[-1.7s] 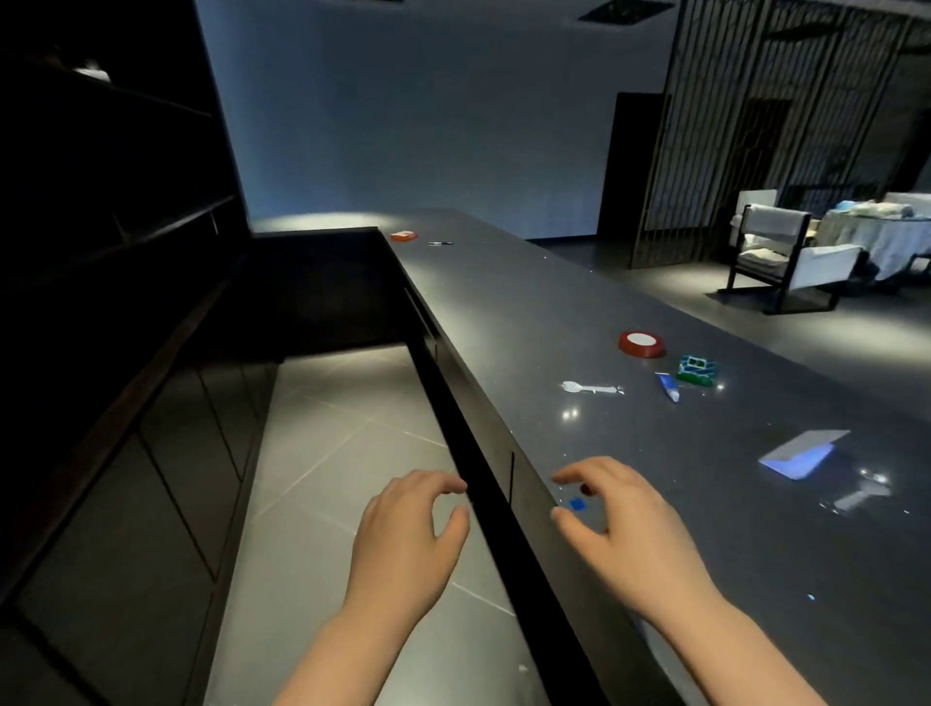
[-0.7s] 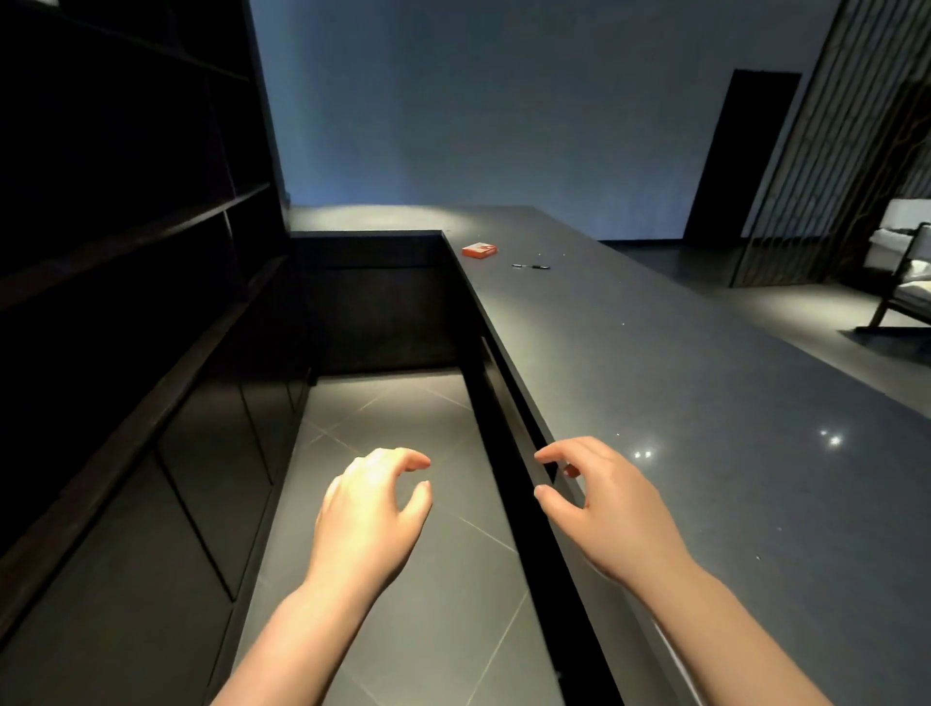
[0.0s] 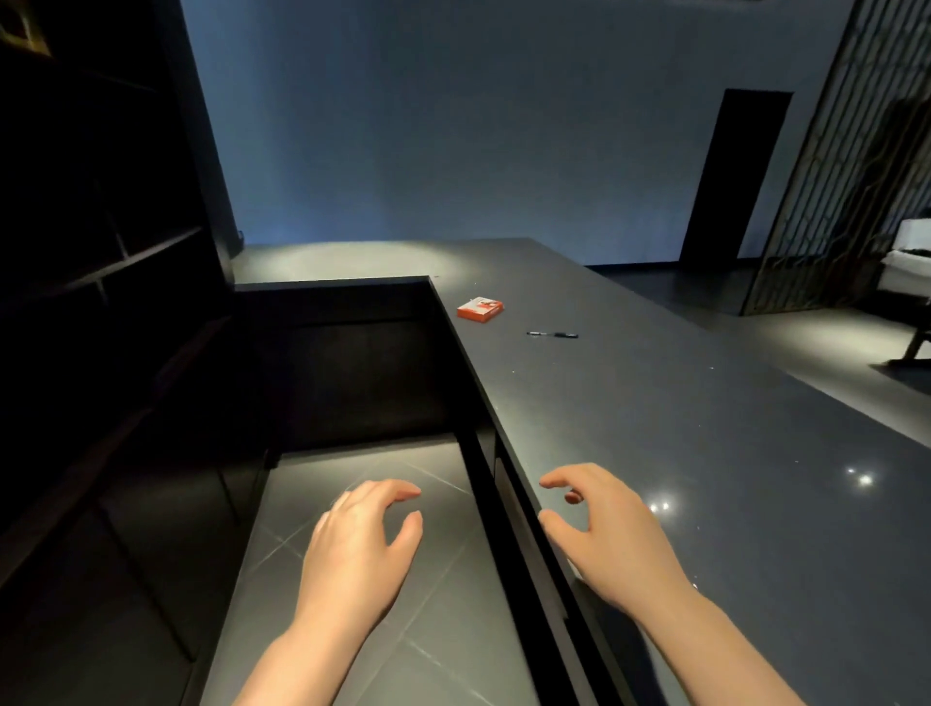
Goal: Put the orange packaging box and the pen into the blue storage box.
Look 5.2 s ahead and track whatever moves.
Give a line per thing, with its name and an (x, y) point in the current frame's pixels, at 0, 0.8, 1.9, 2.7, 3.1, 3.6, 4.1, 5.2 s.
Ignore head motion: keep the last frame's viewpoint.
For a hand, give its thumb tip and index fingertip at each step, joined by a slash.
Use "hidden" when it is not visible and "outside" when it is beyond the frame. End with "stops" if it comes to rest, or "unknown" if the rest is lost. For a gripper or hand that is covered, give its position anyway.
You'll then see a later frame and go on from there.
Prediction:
orange and white WiFi box: (480, 309) (480, 309) (504, 310) (532, 440) outside hidden hidden hidden
black and clear pen: (553, 335) (553, 335) (546, 323) (469, 480) outside hidden hidden hidden
left hand: (418, 511)/(425, 488) (435, 328)/(440, 319) (505, 318)/(513, 299) (489, 447)/(559, 421) outside unknown
right hand: (542, 510)/(534, 484) (505, 347)/(505, 336) (542, 324)/(542, 324) (456, 476)/(444, 466) outside unknown

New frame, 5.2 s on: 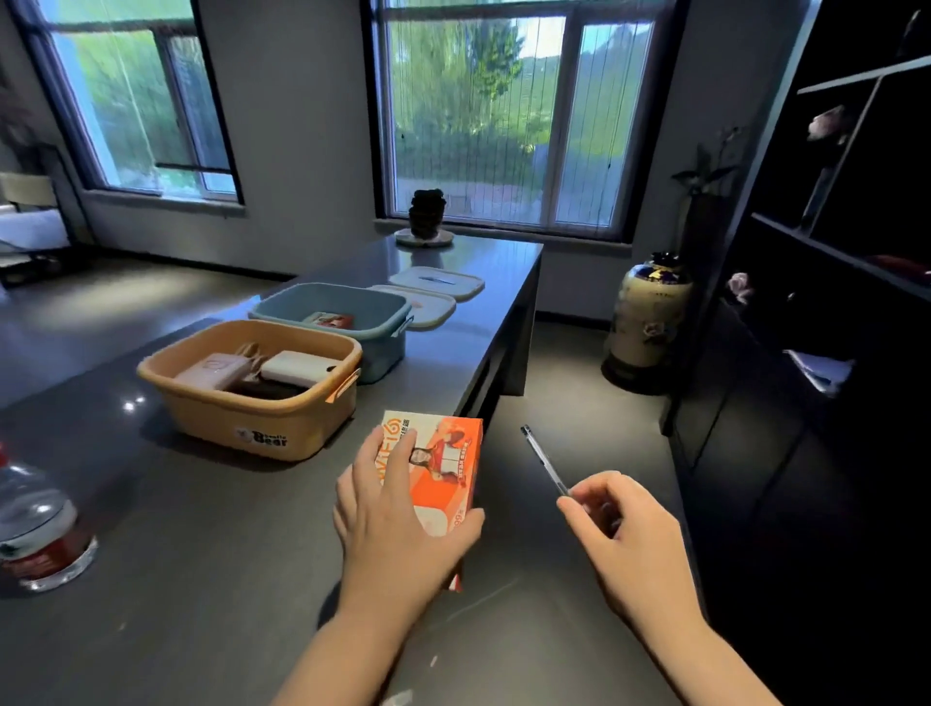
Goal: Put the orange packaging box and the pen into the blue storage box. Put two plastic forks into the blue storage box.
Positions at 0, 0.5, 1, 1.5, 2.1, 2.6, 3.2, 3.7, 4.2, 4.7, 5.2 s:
orange and white WiFi box: (431, 480) (408, 349) (344, 280) (326, 292) (317, 325) (316, 317) stops
black and clear pen: (557, 480) (476, 347) (408, 271) (363, 252) (357, 271) (340, 303) hidden hidden (347, 354) stops
left hand: (483, 509)/(410, 423) (445, 360)/(388, 322) (373, 285)/(324, 262) (349, 306)/(319, 276) (335, 332)/(319, 309) (304, 283)/(295, 271) (322, 304)/(317, 295) (323, 308)/(315, 301) (346, 377)/(334, 362) (356, 527)/(341, 505) outside
right hand: (561, 508)/(571, 513) (482, 360)/(488, 358) (416, 280)/(421, 277) (374, 258)/(379, 255) (368, 276)/(372, 273) (353, 298)/(350, 300) (341, 344)/(339, 350) (338, 328)/(330, 332) (342, 333)/(342, 322) (335, 440)/(330, 428) (185, 618)/(168, 614)

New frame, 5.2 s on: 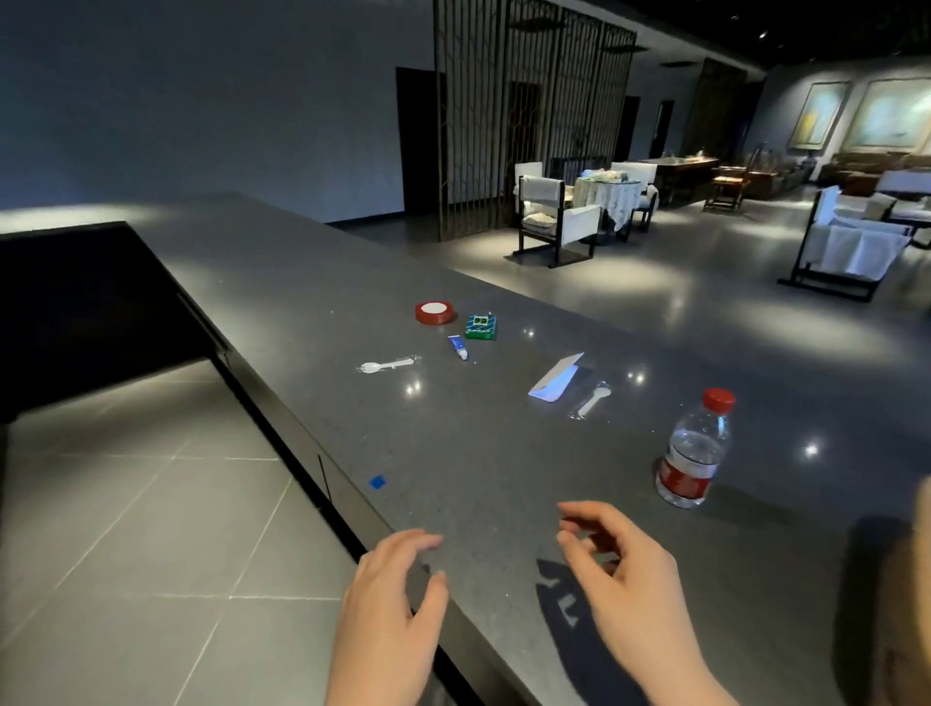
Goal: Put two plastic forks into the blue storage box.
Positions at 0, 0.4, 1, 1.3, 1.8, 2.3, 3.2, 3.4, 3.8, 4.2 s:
wrapped white plastic fork: (388, 365) (388, 365) (393, 361) (398, 359) (492, 353) (733, 535) outside outside outside outside
wrapped white plastic fork: (592, 402) (592, 402) (586, 387) (591, 387) (602, 402) outside hidden hidden outside outside
left hand: (446, 568)/(454, 544) (405, 435)/(415, 417) (382, 372)/(382, 365) (394, 371)/(395, 363) (486, 362)/(487, 342) (714, 545)/(723, 514) outside outside outside outside
right hand: (560, 544)/(553, 523) (550, 443)/(557, 421) (570, 404)/(597, 407) (579, 413)/(579, 421) (574, 439)/(572, 440) outside unknown

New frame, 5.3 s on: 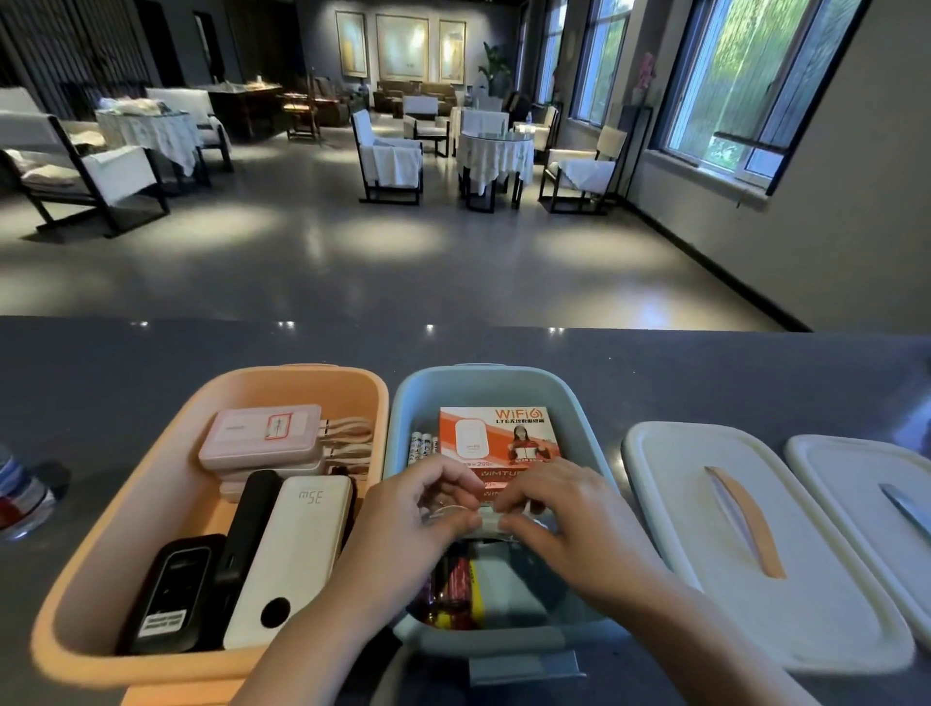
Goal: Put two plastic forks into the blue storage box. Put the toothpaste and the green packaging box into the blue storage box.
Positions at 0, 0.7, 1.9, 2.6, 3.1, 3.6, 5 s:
left hand: (480, 520)/(486, 487) (434, 496)/(437, 484) outside unknown
right hand: (497, 518)/(492, 510) (511, 500)/(506, 504) outside outside outside outside outside

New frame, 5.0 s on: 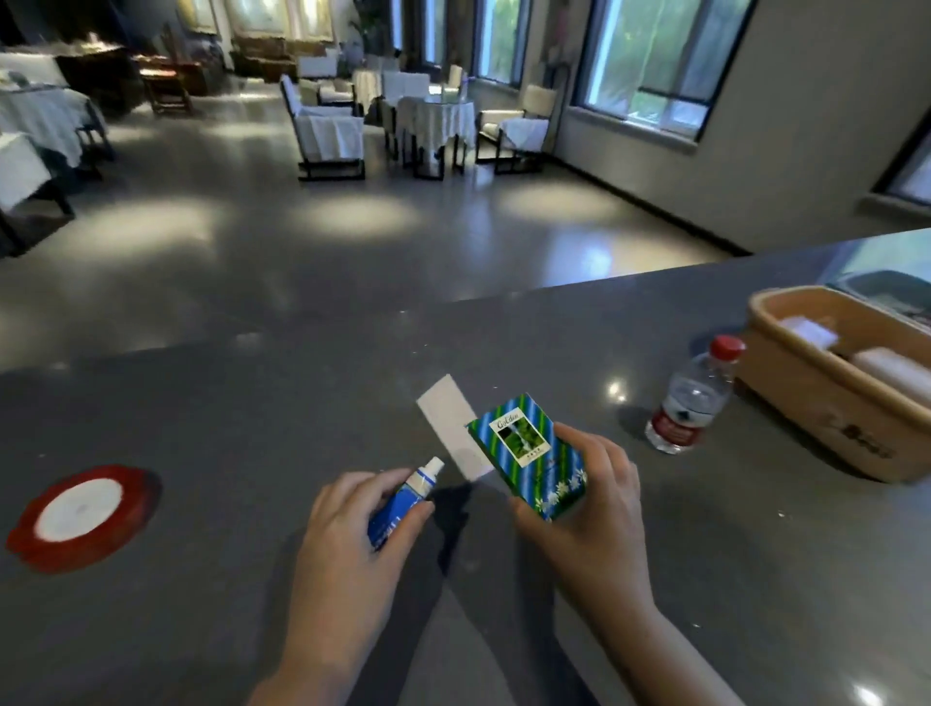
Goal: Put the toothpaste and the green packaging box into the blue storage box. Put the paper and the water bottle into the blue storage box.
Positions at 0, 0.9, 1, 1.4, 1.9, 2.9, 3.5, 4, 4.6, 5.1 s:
small blue toothpaste tube: (403, 502) outside outside outside outside outside outside outside outside outside
green striped box: (529, 456) outside outside outside outside outside outside stops
left hand: (426, 508)/(419, 480) outside outside outside outside outside outside outside outside outside
right hand: (520, 505)/(547, 431) outside outside outside outside outside outside outside outside outside

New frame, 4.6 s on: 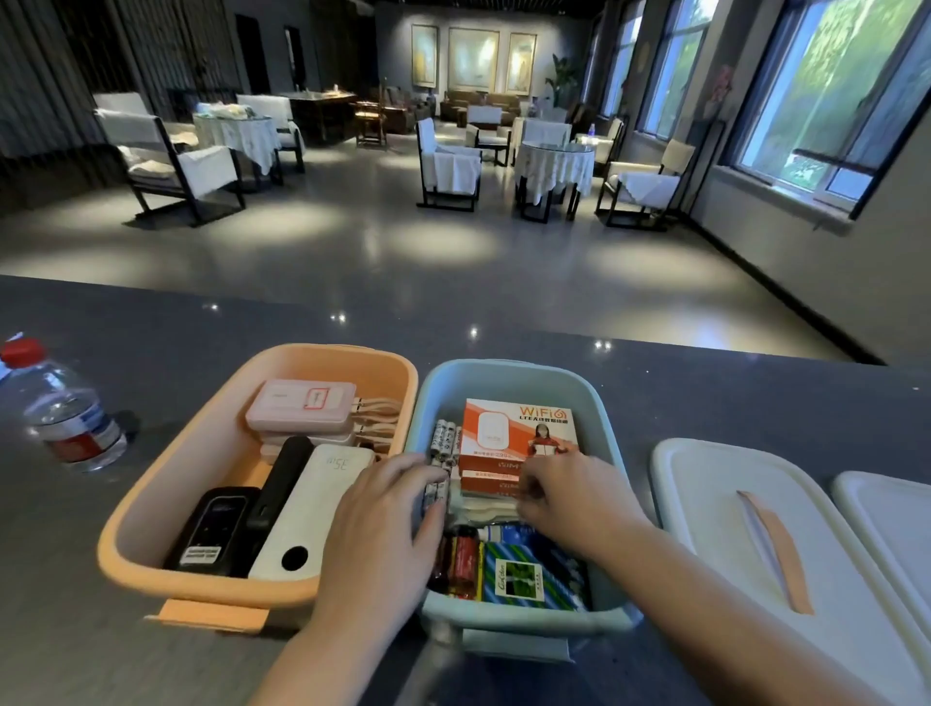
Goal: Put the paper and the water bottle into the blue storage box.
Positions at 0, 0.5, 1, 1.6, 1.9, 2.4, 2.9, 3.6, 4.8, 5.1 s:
folded white paper: hidden outside outside outside outside outside (53, 390) (95, 430) (409, 358) (431, 364)
water bottle with red cap: (64, 408) (64, 408) (64, 408) (64, 408) (69, 389) (35, 400) outside outside (642, 570) (660, 466)
left hand: (447, 497)/(453, 465) (101, 614)/(103, 566) outside outside outside outside outside outside (367, 395)/(358, 367) (402, 398)/(407, 370)
right hand: (518, 492)/(521, 489) (236, 587)/(218, 532) outside outside outside/(88, 363) outside/(30, 369) outside outside (555, 602)/(665, 534) (609, 510)/(675, 431)

